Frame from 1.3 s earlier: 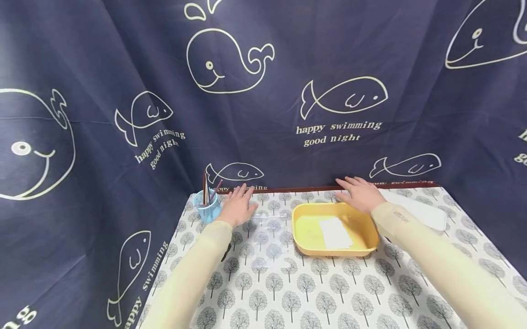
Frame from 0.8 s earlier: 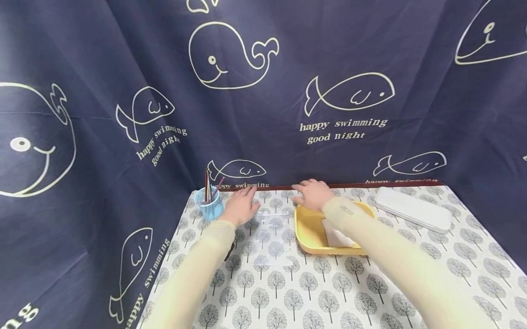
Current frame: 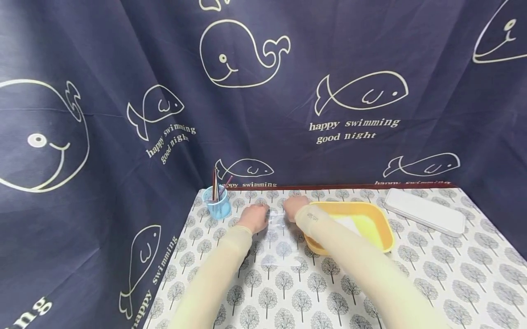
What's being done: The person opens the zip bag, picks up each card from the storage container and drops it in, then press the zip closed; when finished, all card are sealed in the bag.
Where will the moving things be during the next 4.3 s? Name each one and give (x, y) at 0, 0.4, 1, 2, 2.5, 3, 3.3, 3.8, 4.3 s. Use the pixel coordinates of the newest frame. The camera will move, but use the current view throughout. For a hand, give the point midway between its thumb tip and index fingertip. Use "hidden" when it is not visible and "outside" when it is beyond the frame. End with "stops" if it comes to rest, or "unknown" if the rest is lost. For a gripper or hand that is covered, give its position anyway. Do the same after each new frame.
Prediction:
clear plastic zip bag: (281, 239) (279, 238) (280, 240) (281, 225) (282, 216) (276, 222) (279, 225) (283, 226) (285, 226)
left hand: (272, 216) (273, 217) (268, 220) (269, 202) (268, 195) (267, 196) (269, 201) (279, 202) (285, 200)

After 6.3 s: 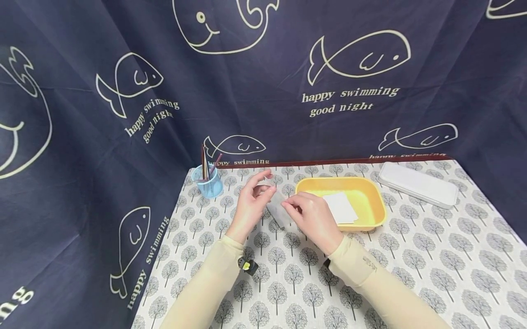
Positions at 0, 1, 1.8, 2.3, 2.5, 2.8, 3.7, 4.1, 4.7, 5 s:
left hand: (277, 180) (265, 189) (276, 198) (277, 198) (277, 198) (279, 200) (278, 201) (277, 202) (275, 202) (271, 204)
right hand: (288, 205) (283, 210) (281, 209) (277, 204) (277, 203) (277, 202) (279, 202) (281, 202) (283, 201) (285, 200)

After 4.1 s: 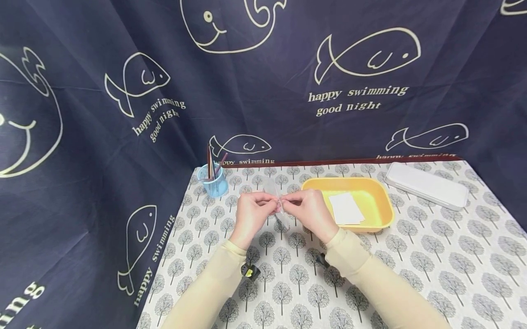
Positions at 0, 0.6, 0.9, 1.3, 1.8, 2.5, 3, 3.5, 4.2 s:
left hand: (283, 201) (281, 202) (277, 204) (270, 205) (264, 206) (263, 198) (269, 183) (274, 184) (268, 182)
right hand: (286, 202) (289, 201) (291, 200) (294, 198) (299, 191) (293, 200) (289, 199) (292, 198) (290, 208)

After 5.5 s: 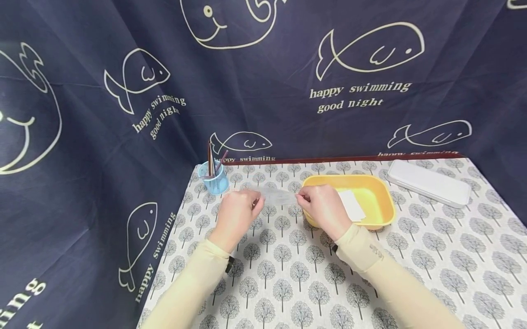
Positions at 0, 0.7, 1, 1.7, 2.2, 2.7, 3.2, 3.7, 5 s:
left hand: (267, 199) (274, 189) (275, 188) stops
right hand: (303, 197) (297, 203) (296, 203) (297, 204) (331, 185) (358, 195) (355, 197) (353, 196) (357, 198)

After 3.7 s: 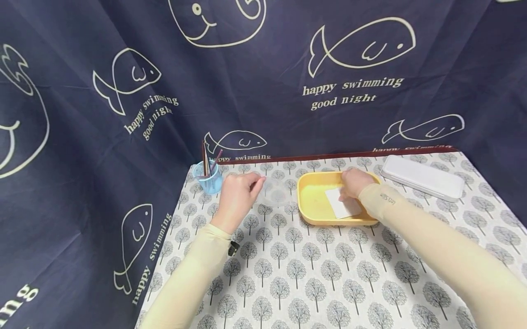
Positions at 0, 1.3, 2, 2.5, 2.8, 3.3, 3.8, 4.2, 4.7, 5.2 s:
white card: (343, 203) (345, 203) (345, 203) (346, 203) (344, 200) (325, 174) (303, 164) (290, 170) (288, 174) (281, 184)
left hand: (267, 184) (268, 183) (269, 182) (267, 180) (265, 178) (263, 176) (264, 173) (265, 172) (266, 172) (272, 169)
right hand: (349, 192) (352, 195) (354, 193) (353, 191) (350, 188) (341, 170) (326, 163) (311, 168) (308, 172) (297, 182)

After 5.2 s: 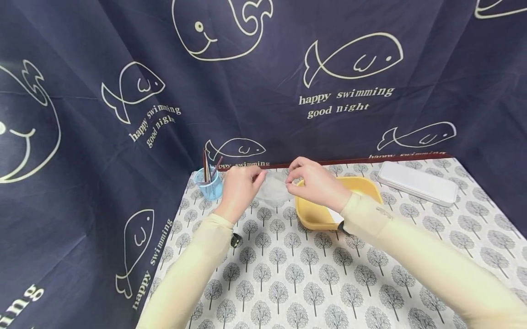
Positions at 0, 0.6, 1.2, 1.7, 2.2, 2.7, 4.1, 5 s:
right hand: (293, 186) (287, 190) (285, 192) (291, 179) (320, 172) (335, 192) (343, 206) (344, 203)

